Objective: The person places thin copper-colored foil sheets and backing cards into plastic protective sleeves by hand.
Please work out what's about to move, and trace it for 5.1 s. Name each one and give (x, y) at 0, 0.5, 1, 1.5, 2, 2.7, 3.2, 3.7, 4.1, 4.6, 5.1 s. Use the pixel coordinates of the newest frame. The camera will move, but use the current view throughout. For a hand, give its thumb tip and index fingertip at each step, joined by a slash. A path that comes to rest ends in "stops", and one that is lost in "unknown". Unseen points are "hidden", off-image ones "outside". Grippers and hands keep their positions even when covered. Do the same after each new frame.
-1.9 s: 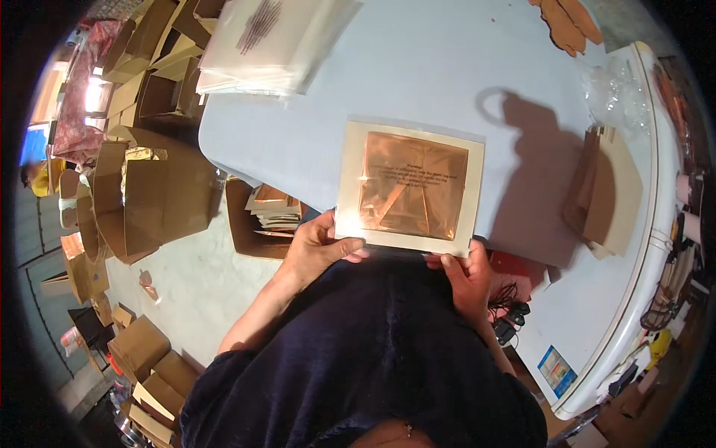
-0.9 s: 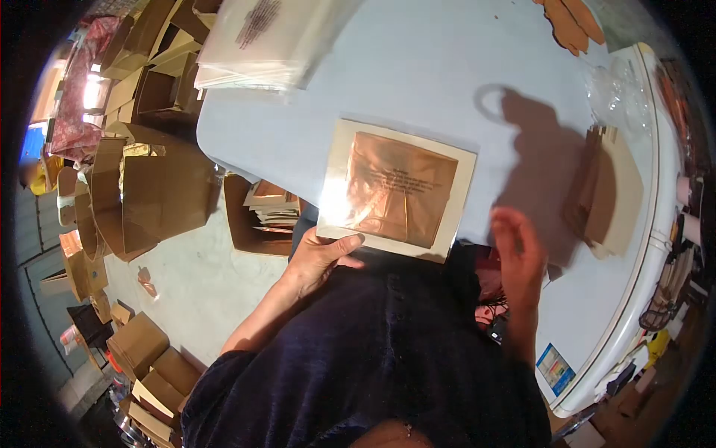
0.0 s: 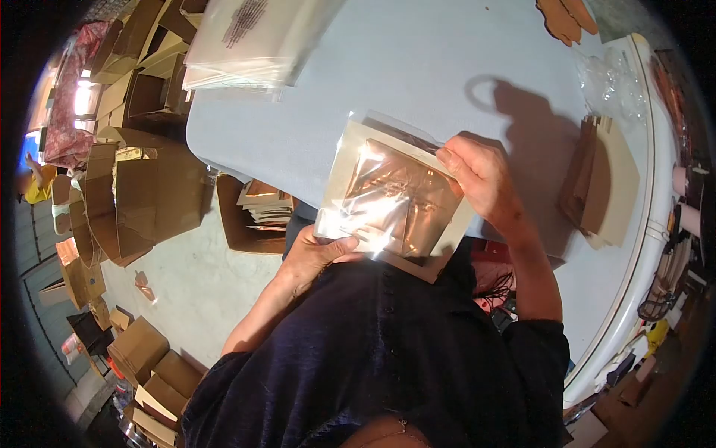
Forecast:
clear plastic sleeve with copper foil and backing card: (396, 202) (394, 200) (406, 191) (433, 121) (431, 122) (433, 118) (435, 118) (425, 149) stops
left hand: (353, 241)/(358, 227) (355, 242)/(359, 225) (363, 233)/(369, 215) (397, 169)/(405, 159) (358, 172)/(344, 131) (431, 180)/(461, 154) (441, 183)/(467, 154) (429, 218)/(457, 196) stops
right hand: (443, 156)/(446, 162) (411, 141)/(424, 144) (410, 114)/(410, 110) (467, 203)/(468, 189) (419, 221)/(426, 194) (429, 212)/(425, 196) (428, 215)/(425, 195) (486, 183)/(488, 160) (474, 107)/(477, 97) (467, 111)/(471, 105) (439, 96)/(444, 93)

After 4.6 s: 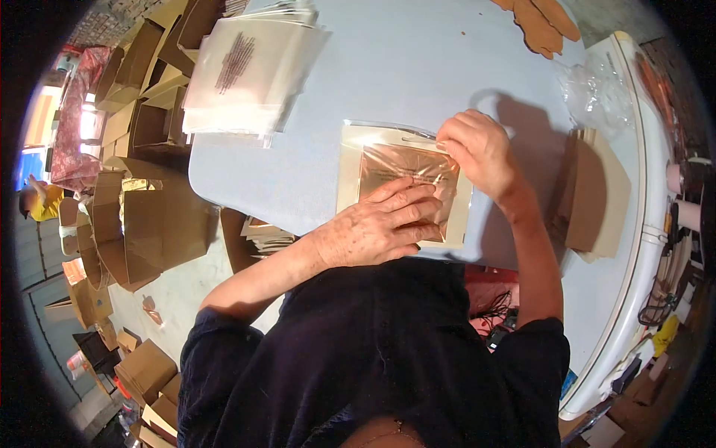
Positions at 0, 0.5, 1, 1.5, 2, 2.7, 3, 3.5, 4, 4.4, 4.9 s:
clear plastic sleeve with copper foil and backing card: (406, 188) (404, 186) (402, 185) (407, 186) (407, 188) (408, 192) (409, 183) (411, 168) stops
left hand: (412, 256)/(438, 234) (411, 253)/(438, 232) (411, 254)/(436, 231) (413, 253)/(440, 233) (415, 256)/(438, 234) (417, 256)/(441, 225) (417, 242)/(441, 210) (417, 228)/(440, 199) (418, 218)/(444, 192) (421, 222)/(442, 183) (394, 161)/(405, 130)
right hand: (444, 146)/(447, 139) (416, 134)/(420, 130) (388, 125)/(395, 122) (344, 131)/(353, 129) (425, 114)/(435, 109) (456, 229)/(459, 216) (419, 262)/(419, 249) (421, 248)/(416, 236) (421, 252)/(415, 236) (423, 245)/(422, 232) (411, 252)/(426, 221)

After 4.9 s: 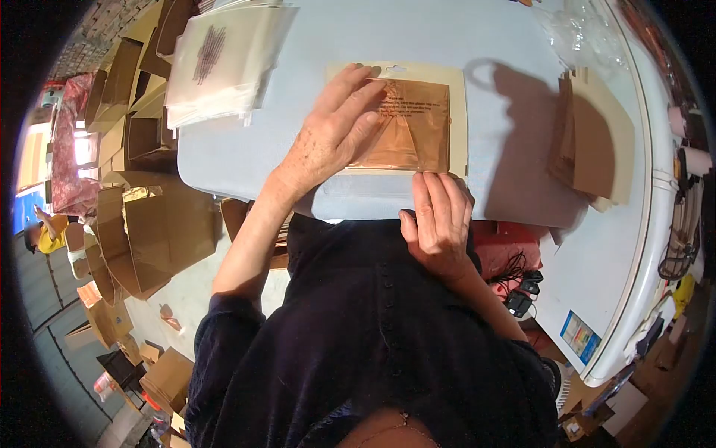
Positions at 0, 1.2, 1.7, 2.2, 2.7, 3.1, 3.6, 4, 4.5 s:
clear plastic sleeve with copper foil and backing card: (396, 122) (394, 119) (395, 117) (396, 120) (399, 106) (403, 93) stops
left hand: (374, 115)/(381, 83) (373, 118)/(382, 88) (389, 127)/(402, 94) (423, 154)/(437, 111) (423, 138)/(439, 97) (425, 122)/(441, 85) unknown
right hand: (408, 211)/(418, 175) (403, 214)/(423, 176) (402, 213)/(422, 173) (402, 212)/(422, 172) (478, 187)/(476, 163) (479, 189)/(473, 170) (480, 182)/(481, 174) (472, 167)/(477, 165) (400, 262)/(407, 257)

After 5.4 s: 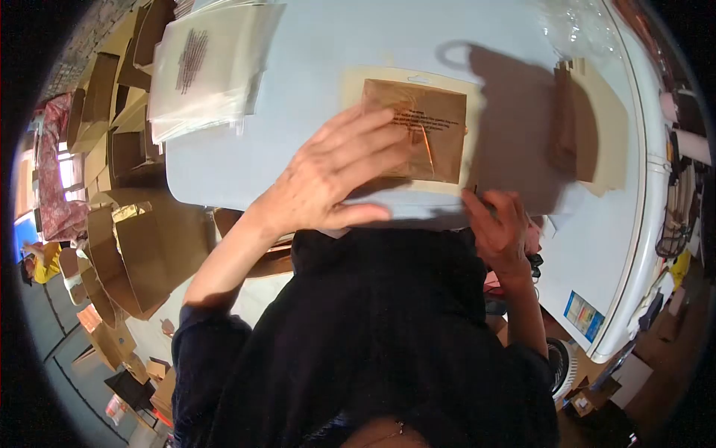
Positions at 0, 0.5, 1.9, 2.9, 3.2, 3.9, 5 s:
clear plastic sleeve with copper foil and backing card: (413, 131) (412, 131) (398, 131) stops
left hand: (393, 214)/(405, 154) (356, 183)/(352, 176) (332, 185)/(336, 140) (432, 183)/(435, 122) stops
right hand: (469, 209)/(466, 190) (472, 193)/(476, 193) (469, 167)/(470, 146) (466, 188)/(474, 173) (468, 191)/(476, 179) (472, 193)/(481, 184) (482, 193)/(478, 176)

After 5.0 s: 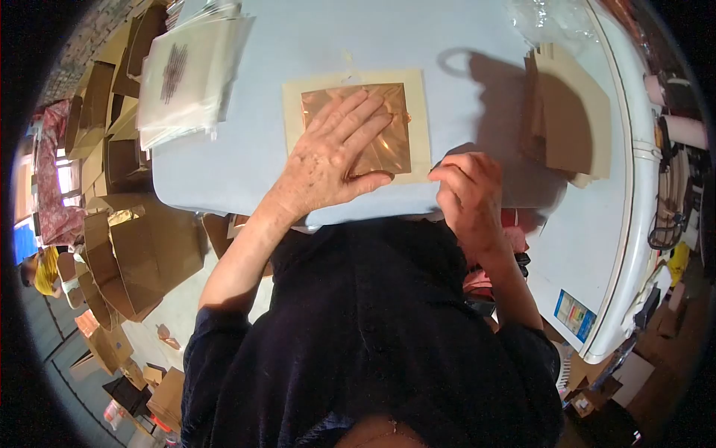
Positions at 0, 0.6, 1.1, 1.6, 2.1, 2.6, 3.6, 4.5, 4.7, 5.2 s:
right hand: (444, 187)/(436, 168) (435, 168)/(437, 162) (433, 173)/(436, 158) (428, 190)/(426, 185) (427, 198)/(426, 192) (412, 184)/(413, 168) (538, 94)/(534, 66) (595, 29)/(590, 23) (476, 170)/(480, 162) (442, 215)/(448, 208)

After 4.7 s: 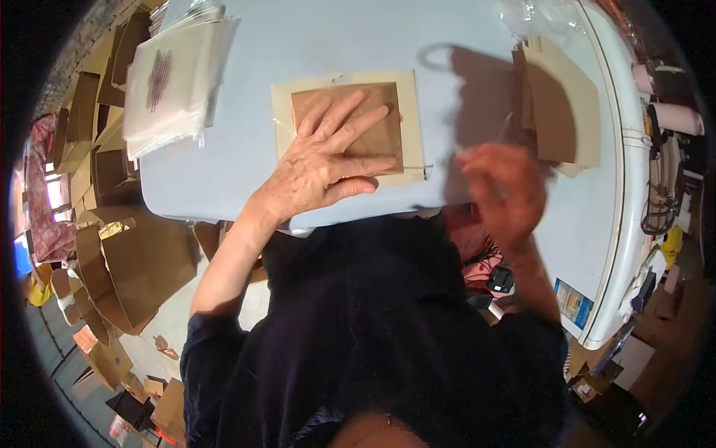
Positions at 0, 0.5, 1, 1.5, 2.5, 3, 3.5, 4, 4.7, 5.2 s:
left hand: (372, 193)/(391, 166) (374, 200)/(387, 173) (371, 198)/(385, 181) (374, 204)/(382, 180) (368, 202)/(385, 187) (367, 204)/(384, 190) (367, 203)/(383, 189) (366, 203)/(383, 188) (366, 206)/(381, 193) (365, 207)/(380, 196)
right hand: (470, 166)/(474, 157) (436, 212)/(442, 204) (424, 221)/(424, 212) (430, 215)/(438, 208) (435, 220)/(436, 208) (436, 222)/(439, 216) (430, 228)/(438, 231) (420, 213)/(425, 209) (435, 230)/(431, 211) (443, 227)/(438, 208)

